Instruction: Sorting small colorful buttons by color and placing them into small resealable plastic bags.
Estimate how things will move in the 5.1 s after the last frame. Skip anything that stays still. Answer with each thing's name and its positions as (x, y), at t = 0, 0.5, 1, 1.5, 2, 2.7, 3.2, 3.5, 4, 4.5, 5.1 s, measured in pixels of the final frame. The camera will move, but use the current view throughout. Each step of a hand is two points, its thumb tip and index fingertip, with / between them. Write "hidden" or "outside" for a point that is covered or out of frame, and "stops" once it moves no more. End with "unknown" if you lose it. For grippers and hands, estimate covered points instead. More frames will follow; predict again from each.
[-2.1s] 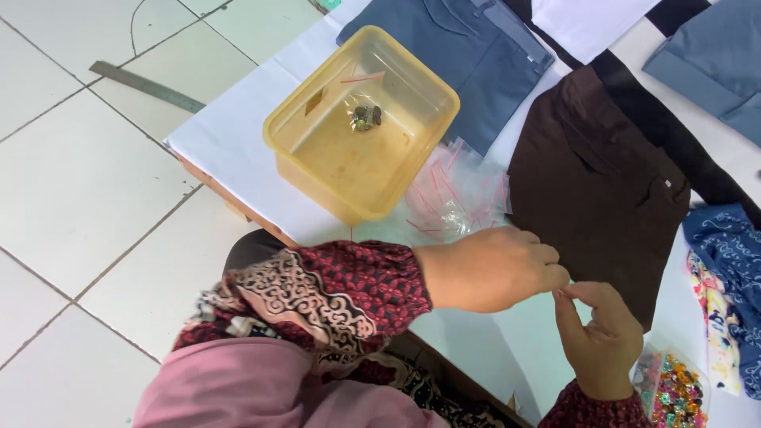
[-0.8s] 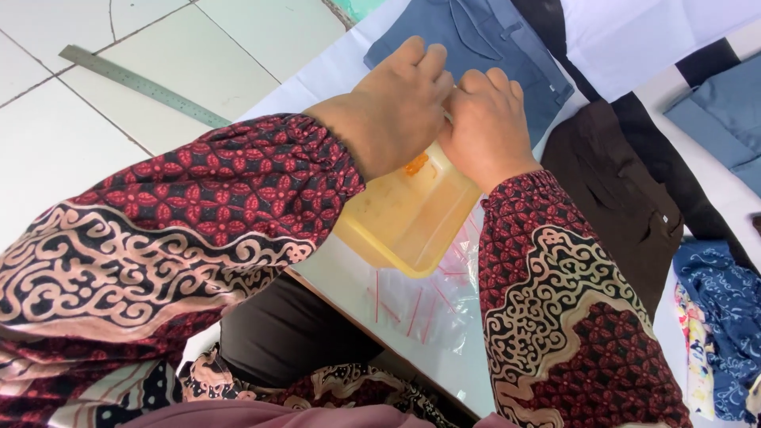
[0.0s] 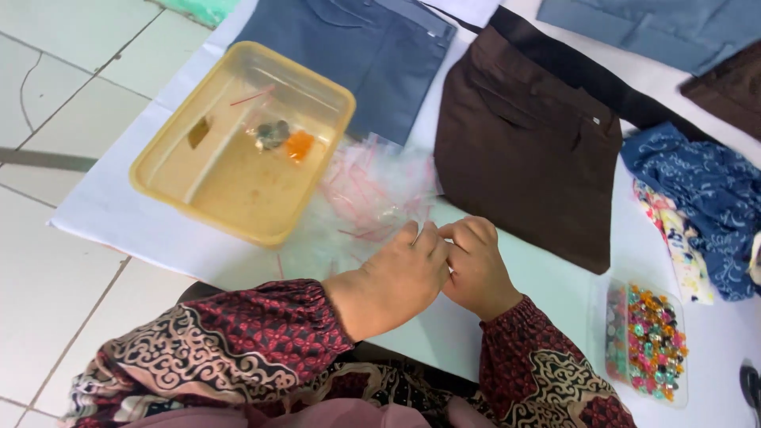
pink button: hidden hidden hidden hidden hidden hidden (583, 344) (509, 319) (521, 314) hidden hidden
pink button: hidden hidden hidden hidden hidden (683, 388) (613, 358) (573, 341) (511, 314) stops
left hand: (409, 279)/(432, 261) (490, 283)/(495, 261) (495, 283)/(503, 267) (617, 365)/(625, 355) (636, 361)/(643, 356) (670, 369)/(660, 372) (582, 343)/(587, 340) (506, 315)/(510, 310) (519, 314)/(522, 304) (633, 347)/(637, 338) (636, 346)/(622, 333)
right hand: (433, 247)/(443, 260) (497, 250)/(503, 254) (517, 270)/(520, 268) (699, 388)/(708, 374) (675, 380)/(677, 369) (706, 397)/(713, 392) (616, 379)/(616, 375) (544, 327)/(543, 334) (562, 335)/(563, 331) (651, 360)/(656, 351) (637, 359)/(639, 354)

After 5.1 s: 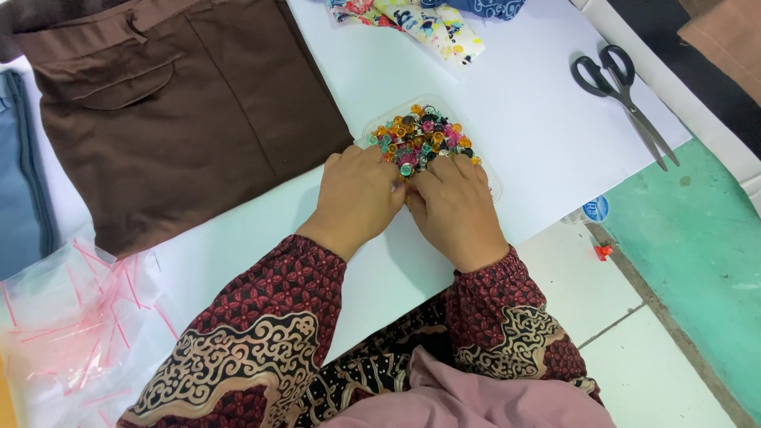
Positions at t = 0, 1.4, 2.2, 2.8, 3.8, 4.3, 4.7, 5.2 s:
pink button: hidden (285, 244) (271, 266) hidden hidden hidden hidden (270, 268)
pink button: hidden hidden hidden hidden hidden (391, 173) (369, 200) (249, 250)
pink button: hidden hidden hidden hidden hidden (459, 206) (396, 225) (308, 251)
left hand: (401, 187)/(390, 185) (279, 251)/(283, 242) (265, 272)/(269, 251) (338, 254)/(340, 243) (380, 162)/(371, 160) (387, 176)/(386, 171) (363, 205)/(366, 195) (244, 258)/(250, 251)
right hand: (415, 196)/(416, 187) (313, 256)/(315, 261) (283, 267)/(288, 266) (461, 213)/(446, 208) (463, 209)/(457, 207) (466, 199)/(456, 199) (455, 208)/(459, 208) (319, 248)/(320, 247)

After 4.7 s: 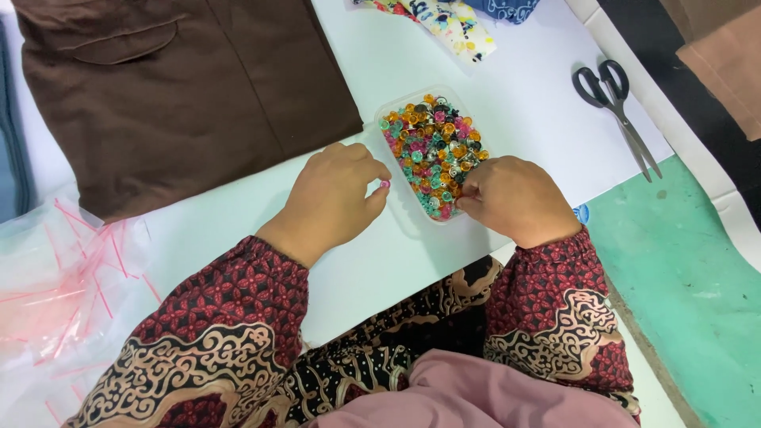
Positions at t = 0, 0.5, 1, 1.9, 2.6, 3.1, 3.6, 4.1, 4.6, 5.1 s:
pink button: (385, 184) (257, 225) (260, 238) hidden hidden hidden hidden hidden (253, 238) (253, 238)
pink button: (416, 209) (339, 225) (278, 227) hidden hidden hidden hidden (283, 233) stops
pink button: hidden hidden hidden hidden hidden hidden (421, 146) (261, 221) (250, 238) (251, 229)
pink button: hidden hidden hidden hidden hidden (470, 135) (463, 154) (301, 240) (255, 219) (254, 223)
left hand: (380, 188)/(382, 179) (252, 233)/(258, 226) (253, 245)/(255, 239) (315, 221)/(324, 211) (401, 146)/(406, 145) (415, 151)/(417, 149) (411, 151)/(411, 145) (251, 225)/(260, 221) (240, 238)/(238, 250) (239, 237)/(241, 230)
right hand: (467, 199)/(469, 200) (335, 227)/(335, 226) (272, 228)/(268, 227) (354, 209)/(341, 208) (473, 132)/(468, 122) (467, 143)/(461, 128) (460, 157)/(457, 146) (314, 235)/(296, 237) (272, 221)/(259, 221) (277, 216)/(260, 222)

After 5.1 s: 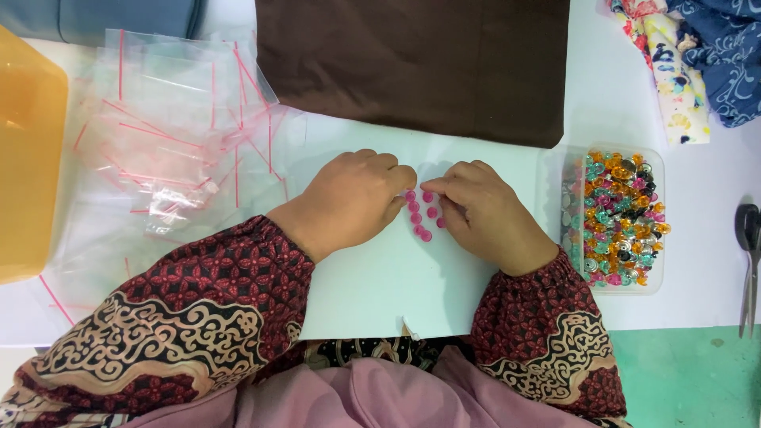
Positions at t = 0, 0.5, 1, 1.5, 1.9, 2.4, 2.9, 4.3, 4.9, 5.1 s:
pink button: hidden hidden hidden hidden hidden hidden hidden hidden (609, 263) (489, 231)
pink button: hidden hidden hidden hidden hidden hidden hidden hidden (656, 282) (528, 267)
left hand: (396, 196)/(399, 189) (396, 206)/(395, 203) (393, 208)/(392, 203) (395, 208)/(400, 195) (438, 224)/(444, 219) (587, 241)/(591, 232) (586, 245)/(587, 251) (588, 226)/(590, 220) (570, 248)/(574, 242) (457, 220)/(470, 219)
right hand: (443, 196)/(424, 193) (449, 211)/(431, 197) (454, 223)/(436, 201) (442, 218)/(433, 195) (460, 237)/(457, 221) (671, 285)/(667, 273) (619, 269)/(622, 257) (625, 266)/(624, 257) (643, 280)/(649, 269) (529, 261)/(527, 265)

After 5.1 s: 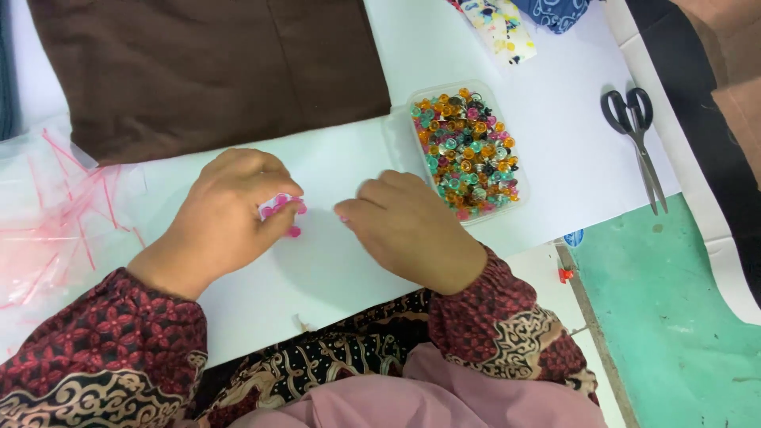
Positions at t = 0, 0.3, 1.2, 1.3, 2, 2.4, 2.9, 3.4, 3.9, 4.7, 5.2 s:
pink button: (297, 201) (220, 195) (227, 211) (230, 211) (233, 219) (233, 219) (233, 219) (233, 219) hidden hidden hidden
pink button: (344, 219) (249, 151) (279, 187) (278, 186) (274, 197) (273, 197) (273, 197) (273, 197) hidden hidden hidden
left hand: (290, 203)/(297, 198) (224, 201)/(230, 198) (234, 212)/(240, 212) (235, 216)/(243, 212) (240, 221)/(254, 209) (238, 223)/(255, 211) (240, 227)/(251, 205) (244, 229)/(250, 208) (248, 230)/(243, 216) outside (82, 410)/(28, 381)
right hand: (346, 213)/(346, 217) (256, 155)/(245, 149) (293, 194)/(275, 187) (289, 205)/(271, 187) (290, 212)/(266, 199) (299, 204)/(277, 190) (288, 209)/(271, 197) (287, 226)/(267, 188) (251, 224)/(234, 170) (78, 346)/(70, 337) (20, 281)/outside

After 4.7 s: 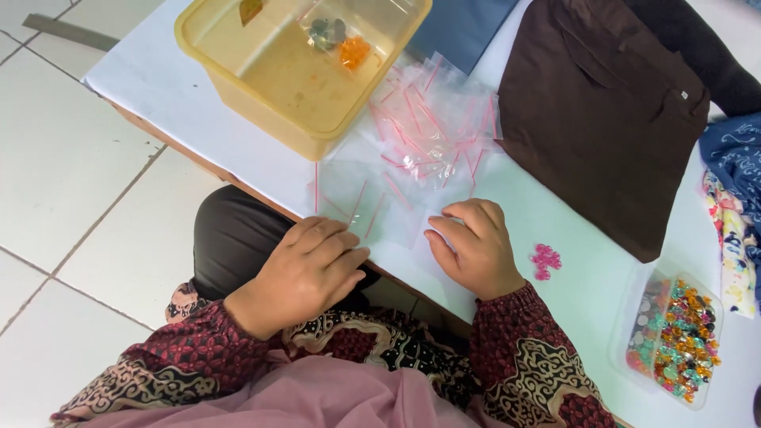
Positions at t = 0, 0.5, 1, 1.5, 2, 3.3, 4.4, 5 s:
empty clear zip bag: hidden hidden (445, 170) (541, 178) (602, 178) (595, 190) (603, 185) (584, 178)
left hand: (369, 272)/(366, 252) (396, 264)/(393, 220) (402, 265)/(399, 219) (451, 260)/(461, 223) (574, 187)/(577, 179) (584, 184)/(586, 183) (591, 195)/(589, 194) (585, 192)/(586, 198)
right hand: (431, 229)/(431, 220) (430, 164)/(447, 132) (429, 179)/(450, 150) (555, 173)/(564, 157) (636, 186)/(640, 186) (609, 198)/(608, 193) (616, 199)/(612, 199) (571, 211)/(584, 196)

